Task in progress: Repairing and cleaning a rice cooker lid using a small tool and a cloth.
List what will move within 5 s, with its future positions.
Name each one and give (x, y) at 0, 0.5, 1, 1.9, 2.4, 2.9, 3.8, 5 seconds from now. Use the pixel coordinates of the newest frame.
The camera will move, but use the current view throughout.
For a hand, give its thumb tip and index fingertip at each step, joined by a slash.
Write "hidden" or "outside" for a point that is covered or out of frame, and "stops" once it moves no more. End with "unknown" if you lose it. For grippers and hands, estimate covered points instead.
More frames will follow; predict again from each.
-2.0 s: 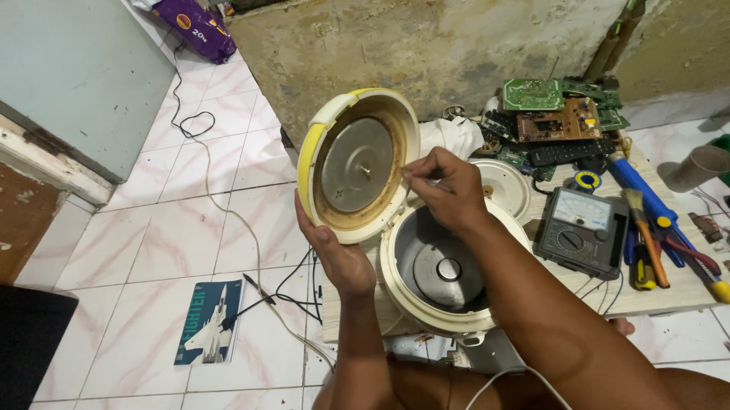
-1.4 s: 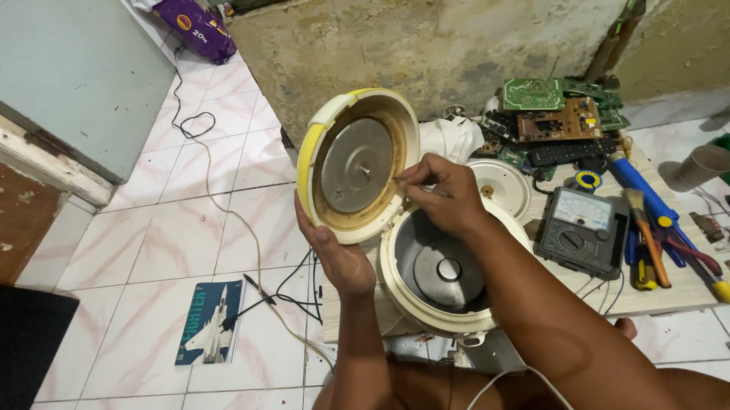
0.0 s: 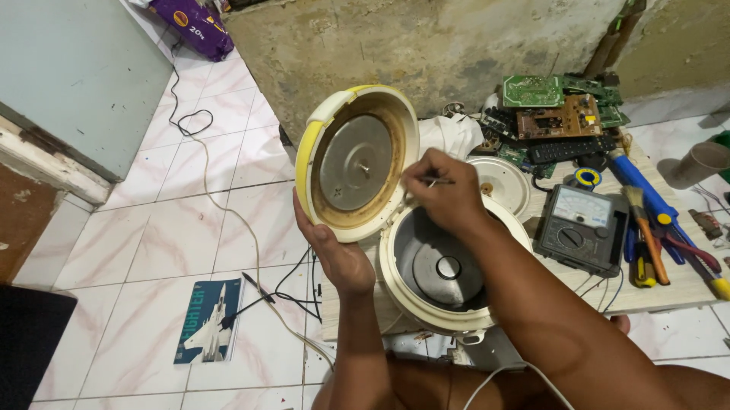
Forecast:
thin metal scraping tool: (427, 179) (419, 190) (420, 188) (431, 171) (425, 174) (420, 179) (421, 189) outside
left hand: (314, 228)/(290, 193) (314, 229)/(291, 193) (314, 228)/(290, 193) (312, 229)/(289, 194) (313, 229)/(289, 193) (314, 229)/(290, 193) (314, 229)/(291, 195) outside
right hand: (404, 184)/(411, 182) (398, 197)/(406, 193) (400, 191)/(409, 188) (401, 170)/(412, 167) (400, 174)/(403, 169) (401, 178)/(402, 172) (396, 191)/(398, 185) (696, 263)/(708, 271)

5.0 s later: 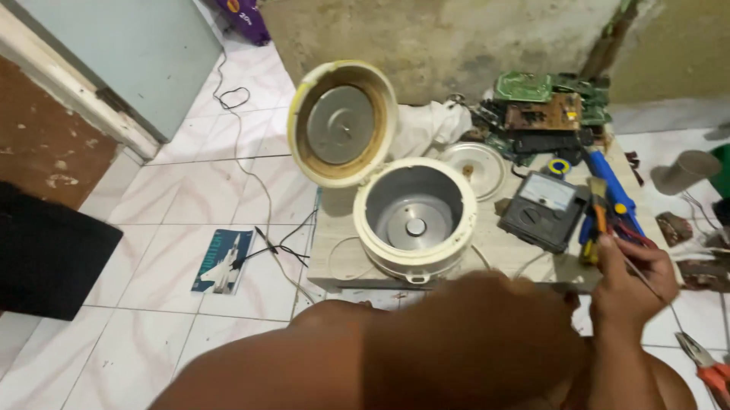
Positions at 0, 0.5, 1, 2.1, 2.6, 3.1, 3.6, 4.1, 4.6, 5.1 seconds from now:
thin metal scraping tool: (636, 271) (634, 266) (644, 268) (482, 288) (447, 232) (405, 165) (363, 98) (348, 108) (346, 108) (335, 131)
right hand: (609, 235)/(619, 243) (601, 233)/(613, 237) (617, 238)/(624, 248) (464, 287)/(471, 284) unknown

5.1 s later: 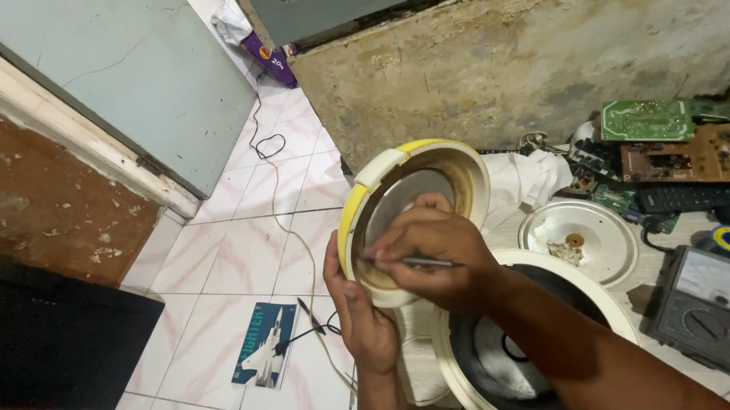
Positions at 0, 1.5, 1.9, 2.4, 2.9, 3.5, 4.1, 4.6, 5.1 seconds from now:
thin metal scraping tool: (413, 261) (423, 272) (443, 280) (405, 317) (396, 302) (399, 268) (390, 258) (412, 256) (452, 248)
left hand: (345, 286)/(336, 237) (348, 289)/(336, 239) (347, 290)/(335, 240) (348, 289)/(337, 241) (350, 292)/(337, 241) (358, 283)/(338, 243) (386, 259)/(346, 243) (383, 255)/(348, 238) (394, 252)/(349, 238)
right hand: (381, 264)/(388, 266) (387, 276)/(400, 278) (413, 277)/(389, 272) (367, 281)/(374, 279) (370, 287)/(373, 281) (400, 271)/(409, 268) (378, 256)/(385, 257) (387, 243)/(405, 252) (419, 238)/(402, 246)

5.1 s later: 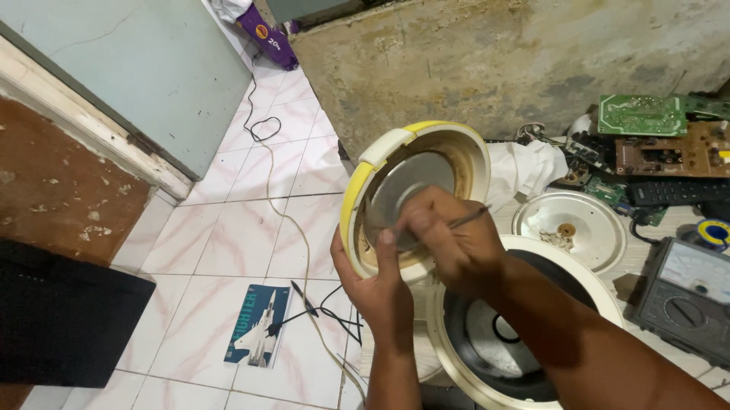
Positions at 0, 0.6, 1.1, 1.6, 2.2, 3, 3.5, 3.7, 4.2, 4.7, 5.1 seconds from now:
thin metal scraping tool: (448, 227) (414, 235) (414, 234) (414, 240) (410, 249) (417, 243) (419, 242) (415, 246) (413, 250) (409, 256) (412, 240)
left hand: (390, 231)/(345, 217) (383, 243)/(340, 219) (384, 247)/(344, 222) (382, 248)/(341, 220) (387, 251)/(343, 220) (389, 247)/(344, 221) (386, 247)/(343, 219) (388, 252)/(343, 222) (389, 257)/(345, 220) (385, 251)/(344, 224) (387, 249)/(345, 224)
right hand: (416, 216)/(399, 224) (381, 239)/(390, 234) (381, 237)/(392, 237) (383, 247)/(395, 244) (385, 259)/(398, 254) (390, 252)/(403, 249) (390, 251)/(401, 248) (388, 257)/(400, 256) (386, 260)/(398, 258) (382, 262)/(393, 263) (386, 244)/(396, 244)

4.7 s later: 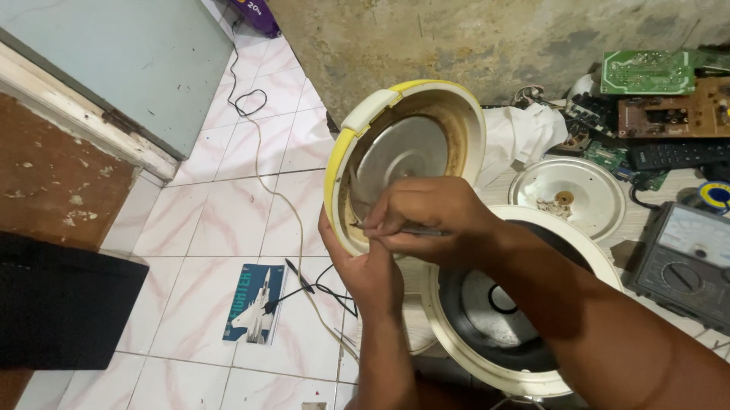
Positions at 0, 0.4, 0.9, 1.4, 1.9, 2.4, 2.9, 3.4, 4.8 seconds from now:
thin metal scraping tool: (401, 230) (405, 213) (404, 215) (404, 213) (404, 217) (402, 215) (401, 203) (404, 204) (404, 233)
right hand: (372, 237)/(385, 238) (376, 217)/(387, 218) (374, 215)/(380, 216) (371, 210)/(378, 211) (370, 204)/(380, 214) (369, 203)/(383, 212) (369, 201)/(380, 204) (365, 194)/(378, 203) (369, 237)/(385, 238)

